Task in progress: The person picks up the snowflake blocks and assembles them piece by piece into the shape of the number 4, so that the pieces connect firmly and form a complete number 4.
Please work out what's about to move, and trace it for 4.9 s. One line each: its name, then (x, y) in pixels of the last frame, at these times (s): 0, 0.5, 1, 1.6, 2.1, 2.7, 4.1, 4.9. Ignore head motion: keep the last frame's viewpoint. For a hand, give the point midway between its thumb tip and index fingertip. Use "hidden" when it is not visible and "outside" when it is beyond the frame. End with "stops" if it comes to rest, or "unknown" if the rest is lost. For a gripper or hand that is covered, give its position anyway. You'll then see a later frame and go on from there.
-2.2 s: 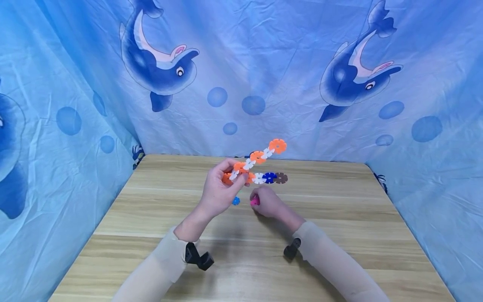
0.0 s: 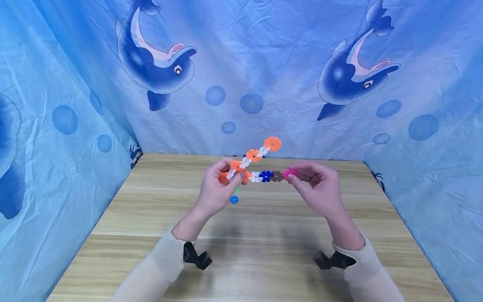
orange, white and blue snowflake block assembly: (246, 169) (246, 168) (246, 167) (253, 175) (249, 185) (244, 183) (231, 170) (230, 173)
pink snowflake block: (290, 174) (288, 175) (285, 173) (285, 157) (273, 161) (260, 158) (247, 139) (246, 140)
left hand: (239, 171) (239, 171) (239, 170) (250, 181) (258, 190) (252, 185) (239, 169) (239, 172)
right hand: (286, 174) (284, 175) (282, 174) (281, 155) (267, 161) (260, 156) (229, 202) (233, 206)

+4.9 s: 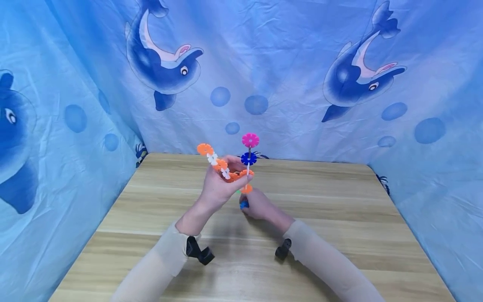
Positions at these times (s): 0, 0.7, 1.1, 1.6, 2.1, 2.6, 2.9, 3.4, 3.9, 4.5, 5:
orange, white and blue snowflake block assembly: (234, 172) (237, 171) (235, 172) (237, 172) (241, 173) (242, 175) (239, 174) (231, 173) (227, 182) (224, 177) (223, 177)
pink snowflake block: (251, 140) (256, 137) (252, 139) (258, 145) (263, 147) (264, 152) (263, 149) (256, 147) (250, 155) (246, 151) (245, 152)
light blue snowflake block: (244, 205) (261, 179) (265, 163) (261, 164) (262, 166) (263, 169) (261, 166) (260, 167) (256, 174) (252, 171) (251, 171)
left hand: (243, 171) (246, 170) (241, 166) (245, 164) (248, 165) (252, 169) (251, 167) (243, 165) (236, 173) (233, 169) (232, 170)
right hand: (237, 206) (257, 180) (261, 165) (262, 167) (263, 168) (262, 174) (261, 172) (249, 170) (227, 190) (218, 191) (214, 200)

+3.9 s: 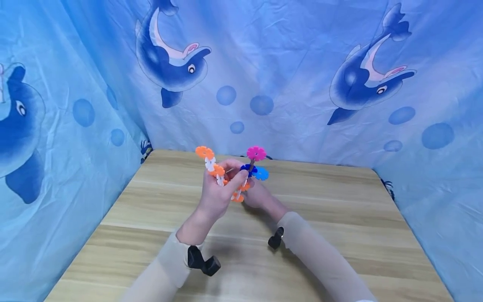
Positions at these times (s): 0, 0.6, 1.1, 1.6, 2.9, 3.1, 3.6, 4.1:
orange, white and blue snowflake block assembly: (232, 180) (230, 175) (229, 175) (230, 175) (236, 171) (237, 172) stops
pink snowflake block: (257, 154) (252, 150) (251, 151) (253, 150) (257, 145) (258, 146) (261, 149) (269, 151)
brown snowflake block: hidden hidden (231, 202) (235, 202) (275, 166) (275, 167) (276, 169) (276, 171)
right hand: (231, 189) (221, 190) (218, 199) (225, 204) (272, 165) (272, 165) (274, 170) (272, 171)

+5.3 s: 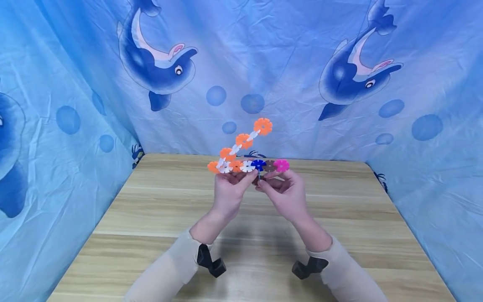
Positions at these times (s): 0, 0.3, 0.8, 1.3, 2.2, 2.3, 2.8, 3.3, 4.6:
orange, white and blue snowflake block assembly: (239, 159) (235, 158) (233, 155) (235, 157) (235, 164) (235, 164) (237, 164) (240, 167) (247, 171)
green snowflake block: (236, 189) (236, 189) (236, 189) (248, 185) (268, 180) (270, 176) (284, 149) (267, 157) (259, 160)
left hand: (247, 163) (243, 162) (239, 160) (242, 163) (245, 171) (245, 172) (247, 172) (250, 173) (251, 176)
right hand: (258, 182) (249, 180) (233, 184) (226, 184) (264, 181) (270, 176) (284, 147) (273, 153) (258, 168)

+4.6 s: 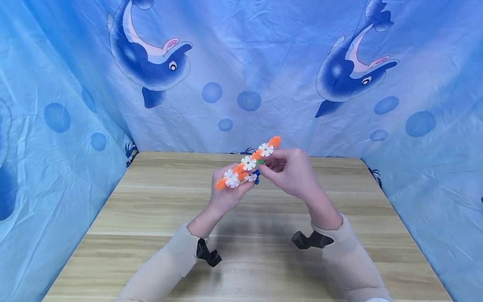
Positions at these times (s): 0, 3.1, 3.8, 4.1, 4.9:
orange snowflake block: hidden hidden (278, 149) (269, 153) (264, 156)
right hand: (256, 167) (254, 165) (277, 146) (270, 152) (264, 153)

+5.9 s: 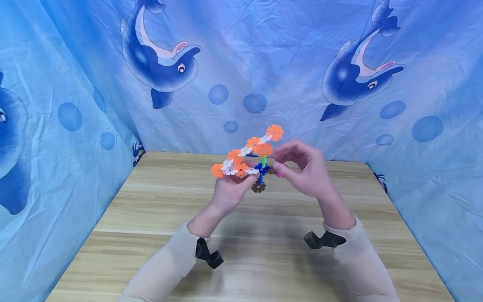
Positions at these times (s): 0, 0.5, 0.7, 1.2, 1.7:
orange, white and blue snowflake block assembly: (244, 163) (259, 162) (263, 169) (262, 190) hidden
pink snowflake block: (280, 174) (297, 171) (299, 176) (292, 197) hidden
light blue snowflake block: (260, 179) (274, 180) (278, 186) (274, 206) hidden
brown snowflake block: (259, 186) (273, 190) (277, 196) (273, 215) hidden
green snowflake block: (264, 160) (275, 159) (278, 167) (275, 189) hidden
orange snowflake block: (263, 150) (275, 149) (278, 157) (275, 182) hidden
left hand: (253, 170) (236, 162) (237, 176) (239, 197) unknown
right hand: (270, 162) (280, 173) (284, 179) (279, 201) unknown

